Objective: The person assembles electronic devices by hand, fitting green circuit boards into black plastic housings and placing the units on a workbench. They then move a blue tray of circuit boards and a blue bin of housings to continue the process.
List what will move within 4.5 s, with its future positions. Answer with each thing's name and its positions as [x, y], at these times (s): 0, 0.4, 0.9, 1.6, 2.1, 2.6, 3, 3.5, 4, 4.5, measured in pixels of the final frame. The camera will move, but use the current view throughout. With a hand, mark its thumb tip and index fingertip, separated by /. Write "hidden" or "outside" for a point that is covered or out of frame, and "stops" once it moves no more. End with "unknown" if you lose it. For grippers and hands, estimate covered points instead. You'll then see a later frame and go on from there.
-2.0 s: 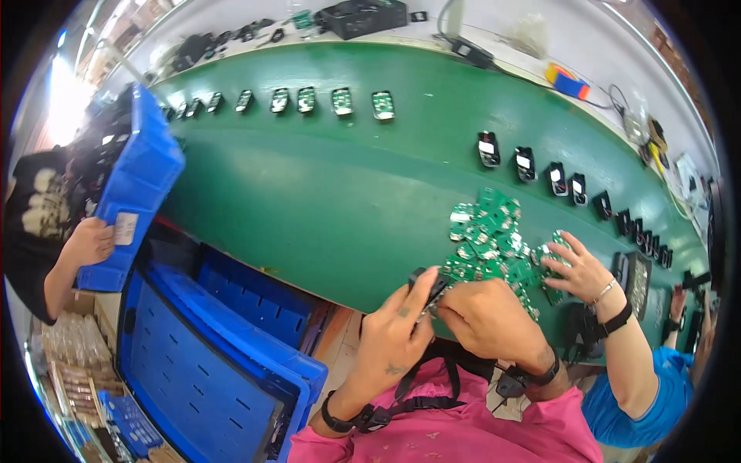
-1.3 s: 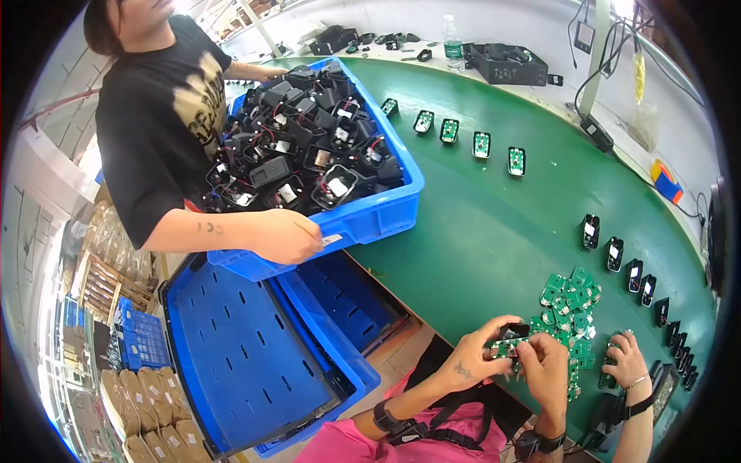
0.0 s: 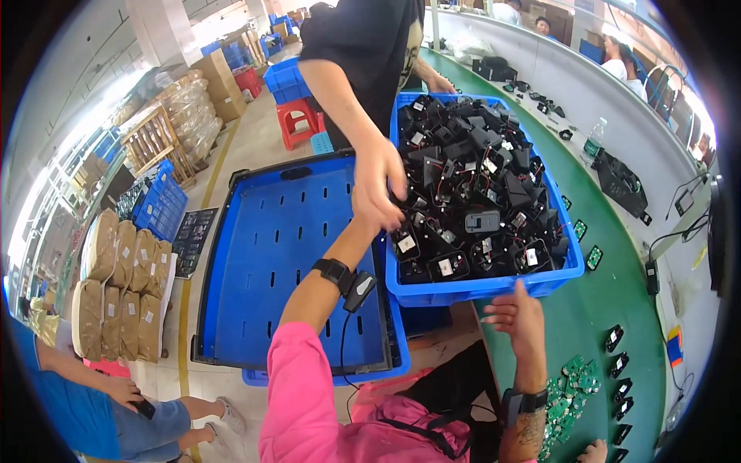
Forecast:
blue bin of black housings: [477, 194] [468, 195] [463, 201] [446, 192] [441, 195] [439, 193] [448, 198] [451, 210] [457, 225] [443, 222]
black plastic housing: hidden [358, 178] [355, 183] [346, 195] [346, 206] [330, 159] [343, 148] [306, 175] [388, 379] [406, 380]
green circuit board: hidden [360, 182] [357, 185] [349, 198] [346, 205] [329, 154] [342, 144] [308, 175] hidden hidden
left hand: [397, 190]/[386, 173] [376, 181]/[365, 180] [378, 187]/[362, 181] [370, 203]/[354, 197] [366, 208]/[354, 205] [345, 156]/[336, 159] [358, 150]/[348, 146] [333, 193]/[319, 171] [382, 379]/[403, 380] [399, 388]/[420, 387]
right hand: [526, 280]/[501, 303] [502, 283]/[482, 301] [498, 273]/[488, 283] [508, 285]/[504, 296] [513, 286]/[508, 296] [512, 291]/[509, 300] [510, 291]/[505, 302] [507, 288]/[503, 300] [507, 281]/[504, 300] [512, 281]/[510, 293]

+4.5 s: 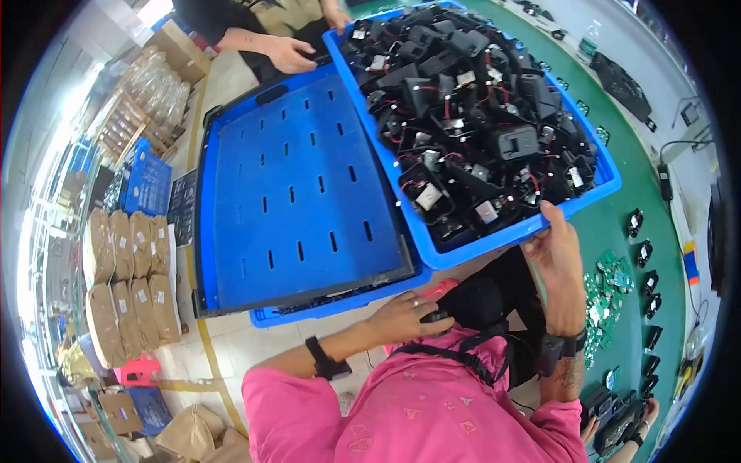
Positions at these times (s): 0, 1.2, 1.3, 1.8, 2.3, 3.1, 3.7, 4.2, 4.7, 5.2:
blue bin of black housings: [465, 130] [467, 129] [470, 129] [471, 130] [467, 128] [471, 131] [478, 138] stops
blue slotted tray with black rim: [301, 194] [301, 192] [302, 194] [291, 157] stops
black plastic housing: [433, 316] [380, 301] [382, 298] [389, 292] [356, 202] [344, 181] [426, 284] [536, 304] [547, 286] [560, 295]
green circuit board: hidden hidden hidden hidden [332, 202] [320, 177] [414, 298] [533, 313] [546, 302] [557, 319]
left hand: [426, 325]/[448, 323] [378, 302]/[395, 295] [381, 300]/[397, 292] [390, 297]/[403, 286] [347, 191]/[327, 179] [327, 171]/[323, 152] [443, 316]/[412, 254] [539, 328]/[549, 285] [539, 320]/[553, 265] [554, 312]/[569, 279]
right hand: [545, 201]/[542, 215] [543, 204]/[540, 219] [544, 204]/[542, 219] [545, 204]/[542, 220] [551, 210]/[547, 221] [540, 210]/[533, 222] [544, 280]/[542, 279] [550, 311]/[555, 308] [559, 302]/[565, 291] [575, 309]/[570, 305]

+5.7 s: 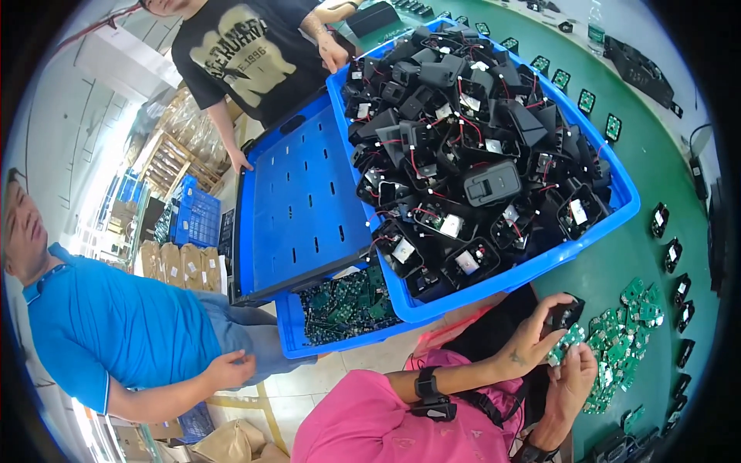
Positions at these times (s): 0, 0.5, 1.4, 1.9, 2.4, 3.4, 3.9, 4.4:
black plastic housing: [564, 315] [577, 334] [584, 339] [580, 338] [576, 337] [583, 337] [603, 337] [605, 348]
green circuit board: [566, 344] [569, 352] [577, 349] [581, 344] [574, 340] [583, 337] [601, 338] [605, 349]
left hand: [560, 336]/[568, 297] [564, 345]/[584, 316] [554, 356]/[576, 323] [556, 350]/[568, 323] [553, 345]/[565, 321] [574, 329]/[584, 319] [588, 329]/[596, 327] [586, 344]/[604, 317]
right hand: [576, 349]/[573, 348] [575, 356]/[572, 369] [577, 353]/[572, 363] [573, 351]/[571, 360] [566, 348]/[568, 354] [587, 336]/[589, 318] [612, 336]/[598, 330] [599, 359]/[618, 326]

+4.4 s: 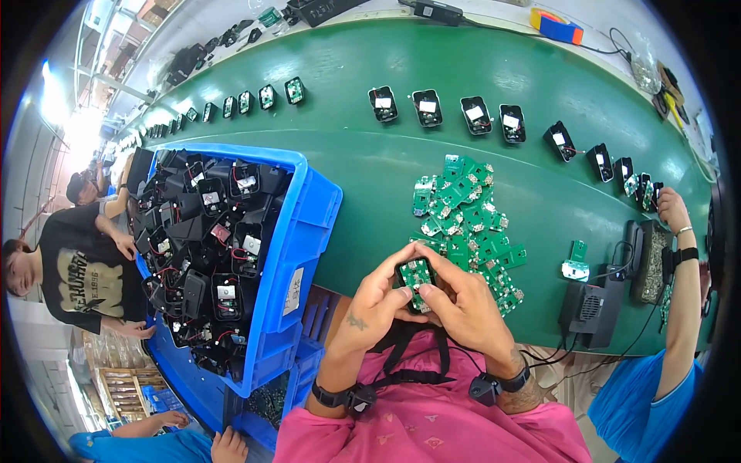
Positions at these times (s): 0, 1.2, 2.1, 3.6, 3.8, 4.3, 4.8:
black plastic housing: [416, 284] [390, 272] [317, 90] stops
green circuit board: [417, 284] [391, 273] [317, 88] stops
black plastic housing: [383, 103] [383, 103] [383, 103] [400, 294] [402, 295] [420, 298] [422, 286]
green circuit board: hidden hidden hidden [464, 298] [467, 291] [455, 299] [446, 304]
left hand: [405, 291]/[410, 247] [404, 266]/[393, 228] [397, 257]/[389, 250] [380, 283]/[393, 270] [389, 293]/[395, 270] [427, 310]/[418, 277] [421, 297]/[416, 265]
right hand: [428, 292]/[422, 246] [417, 293]/[396, 235] [365, 95]/[351, 64] [460, 313]/[474, 292] [467, 306]/[476, 293] [459, 285]/[443, 299] [454, 288]/[445, 294]

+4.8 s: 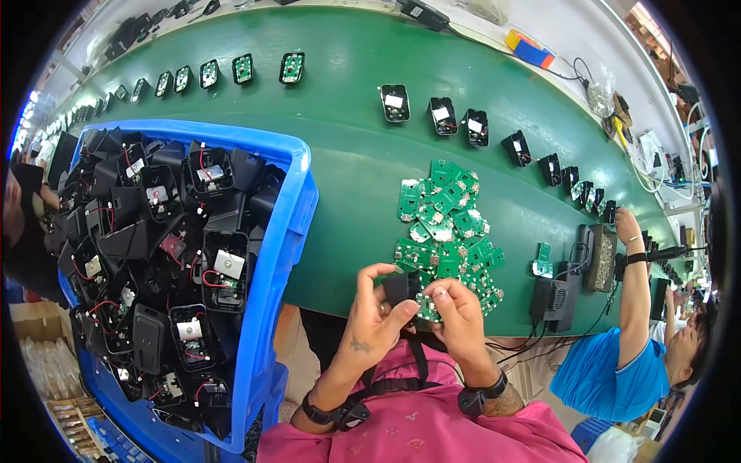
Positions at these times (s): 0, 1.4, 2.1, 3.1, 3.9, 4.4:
black plastic housing: [401, 289] [421, 262] [404, 291] [393, 284] [401, 296] [357, 290]
green circuit board: [430, 306] [419, 285] [402, 303] [403, 298] [409, 311] [382, 301]
left hand: [416, 302]/[398, 269] [410, 298]/[408, 265] [405, 310]/[400, 276] [396, 308]/[382, 269] [397, 325]/[403, 280] [377, 314]/[363, 279]
right hand: [437, 289]/[427, 296] [437, 275]/[436, 273] [409, 302]/[405, 297] [413, 313]/[410, 306] [418, 324]/[418, 322] [403, 308]/[410, 300]

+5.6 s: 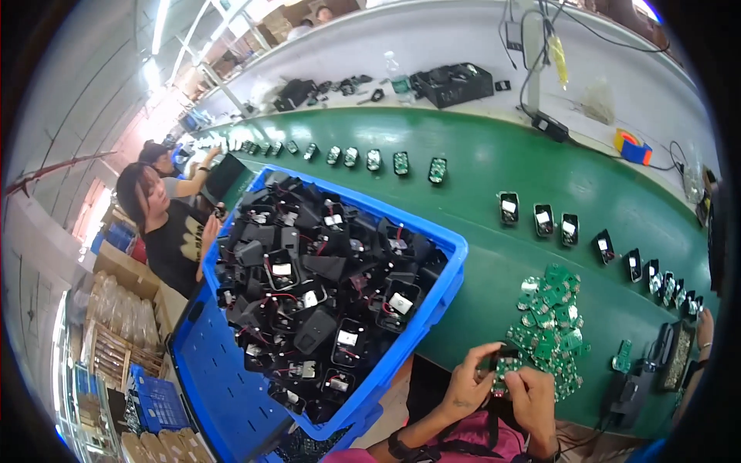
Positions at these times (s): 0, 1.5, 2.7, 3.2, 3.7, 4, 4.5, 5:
black plastic housing: [505, 361] [492, 344] [465, 171] stops
green circuit board: [506, 375] [493, 342] [465, 170] stops
black plastic housing: [508, 208] [508, 208] [508, 208] [495, 203] [481, 324] [485, 347] [458, 365] [482, 378]
left hand: [493, 370]/[495, 341] [488, 358]/[491, 334] [488, 338]/[487, 323] [482, 340]/[484, 329] [477, 345]/[477, 303] [483, 374]/[477, 335] [455, 363]/[456, 358] [488, 386]/[483, 373]
right hand: [507, 376]/[508, 385] [501, 351]/[502, 328] [473, 191]/[477, 168] [497, 225]/[500, 197] [487, 366]/[473, 309] [491, 387]/[489, 351] [501, 404]/[511, 381] [514, 396]/[516, 388]

